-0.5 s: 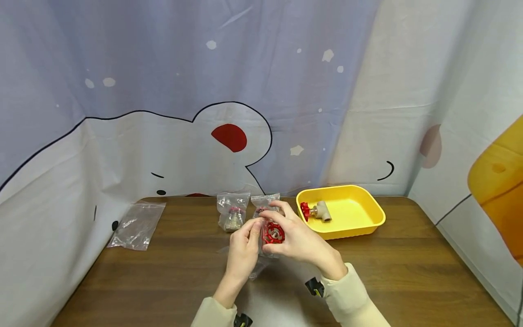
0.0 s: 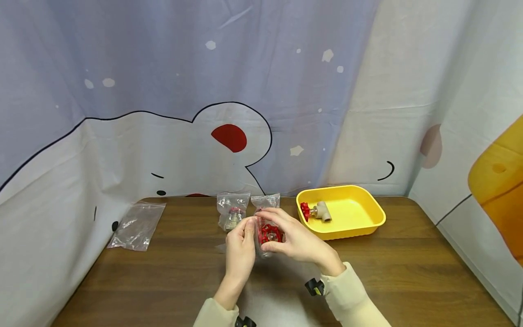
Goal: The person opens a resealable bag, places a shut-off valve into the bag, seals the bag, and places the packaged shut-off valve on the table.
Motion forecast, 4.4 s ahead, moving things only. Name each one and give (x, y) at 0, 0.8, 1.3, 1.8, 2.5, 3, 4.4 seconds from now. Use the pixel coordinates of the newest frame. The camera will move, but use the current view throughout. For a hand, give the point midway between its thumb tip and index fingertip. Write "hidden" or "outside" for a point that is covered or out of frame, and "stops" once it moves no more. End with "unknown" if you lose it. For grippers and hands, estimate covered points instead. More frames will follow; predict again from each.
shut-off valve with red handwheel: (270, 238) (271, 248) (265, 249) (268, 245) (269, 247) (271, 242) (277, 245)
clear resealable plastic bag: (261, 243) (262, 245) (260, 244) (266, 244) (267, 245) (270, 243) (274, 246)
right hand: (259, 229) (279, 235) (272, 240) (276, 234) (275, 233) (285, 223) (294, 229)

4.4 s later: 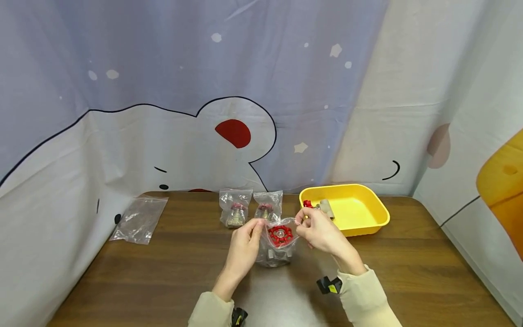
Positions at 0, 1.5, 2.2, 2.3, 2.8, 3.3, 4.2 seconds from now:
left hand: (266, 222) (260, 222) (262, 220) (261, 220) (258, 222) stops
right hand: (297, 227) (305, 221) (299, 230) (299, 229) (300, 231) (301, 230) (275, 220)

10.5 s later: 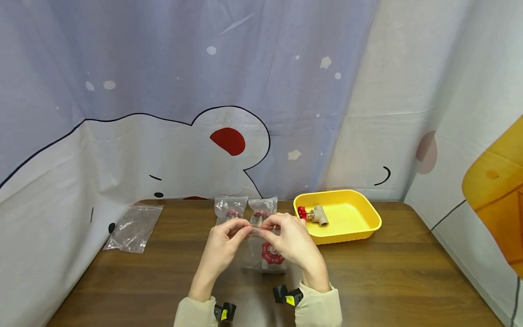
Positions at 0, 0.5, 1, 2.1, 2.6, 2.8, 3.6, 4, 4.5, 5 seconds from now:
right hand: (260, 231) (264, 235) (264, 233) (269, 232) (270, 232) (270, 231) (269, 232) (270, 233) (273, 234) (276, 234)

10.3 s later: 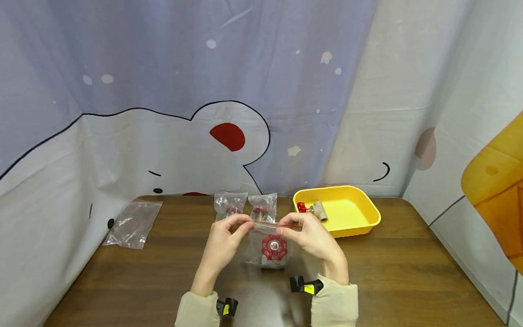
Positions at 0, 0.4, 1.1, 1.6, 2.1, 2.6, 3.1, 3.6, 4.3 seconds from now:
right hand: (276, 230) (278, 230) (279, 229) (280, 229) (283, 229) (282, 227) (286, 229) (285, 227) (290, 228)

